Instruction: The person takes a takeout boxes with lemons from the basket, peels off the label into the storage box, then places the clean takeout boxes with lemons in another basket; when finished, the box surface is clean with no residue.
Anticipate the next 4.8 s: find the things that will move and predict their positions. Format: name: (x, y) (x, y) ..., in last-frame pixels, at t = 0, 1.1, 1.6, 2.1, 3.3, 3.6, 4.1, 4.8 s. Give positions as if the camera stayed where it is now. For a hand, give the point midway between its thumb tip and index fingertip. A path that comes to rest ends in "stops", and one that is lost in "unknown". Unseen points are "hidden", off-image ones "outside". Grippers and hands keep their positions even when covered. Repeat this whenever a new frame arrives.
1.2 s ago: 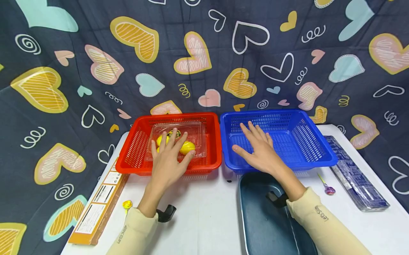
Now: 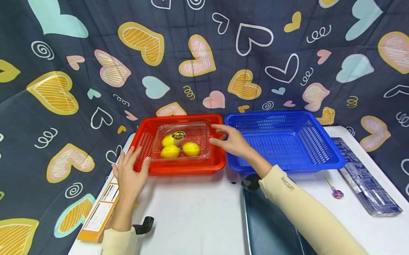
round black and gold sticker label: (179, 135) (179, 136) (176, 136) (176, 136) (172, 137) (172, 139) (171, 140) (177, 135)
left hand: (141, 152) (135, 163) stops
right hand: (208, 133) (197, 135) (194, 136) (194, 136) (191, 137) (191, 138) (192, 135) (198, 130)

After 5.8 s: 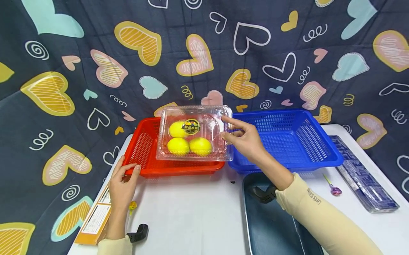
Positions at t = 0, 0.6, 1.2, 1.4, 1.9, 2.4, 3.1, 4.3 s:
clear plastic takeout box with lemons: (195, 134) (205, 150) (212, 180) (213, 188) (206, 208) (199, 209) (194, 209) (195, 210)
round black and gold sticker label: (190, 127) (201, 144) (206, 175) (206, 185) (198, 204) (193, 200) stops
left hand: (134, 165) (134, 165) (135, 165) (135, 166) (135, 165) (134, 165) (135, 165) (172, 187)
right hand: (219, 125) (233, 145) (241, 174) (240, 182) (230, 198) (222, 197) (218, 203) (218, 184)

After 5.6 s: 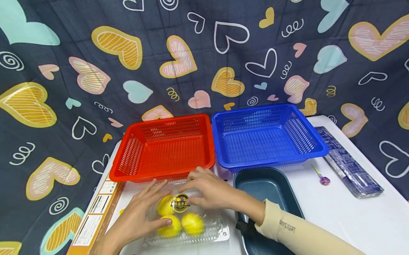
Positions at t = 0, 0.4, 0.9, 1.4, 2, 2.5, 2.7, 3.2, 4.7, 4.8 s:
round black and gold sticker label: (181, 203) (180, 203) (179, 205) (180, 205) (180, 203) (180, 204) (181, 204) (182, 203) (204, 183) (212, 181)
right hand: (179, 198) (171, 207) (170, 207) (171, 209) (174, 207) (174, 203) (174, 201) (176, 201) (199, 178) (208, 176)

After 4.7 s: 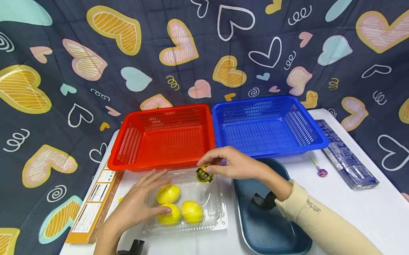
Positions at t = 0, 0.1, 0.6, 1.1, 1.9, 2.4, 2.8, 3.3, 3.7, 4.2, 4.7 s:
clear plastic takeout box with lemons: hidden (184, 203) hidden hidden (184, 202) (184, 203) (184, 203) (184, 203) (184, 204) (175, 194) (220, 135)
round black and gold sticker label: (204, 175) (213, 173) (244, 176) (250, 189) stops
right hand: (200, 170) (208, 168) (242, 171) (248, 186) (249, 185) (254, 173) (283, 142) (306, 130) stops

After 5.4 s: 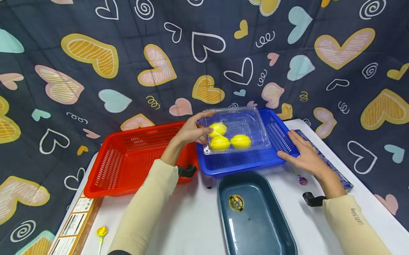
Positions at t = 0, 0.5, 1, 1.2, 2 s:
clear plastic takeout box with lemons: (235, 131) (246, 134) (247, 137) (247, 138) (243, 137)
left hand: (211, 122) (224, 126) (224, 132) (223, 133) (210, 129)

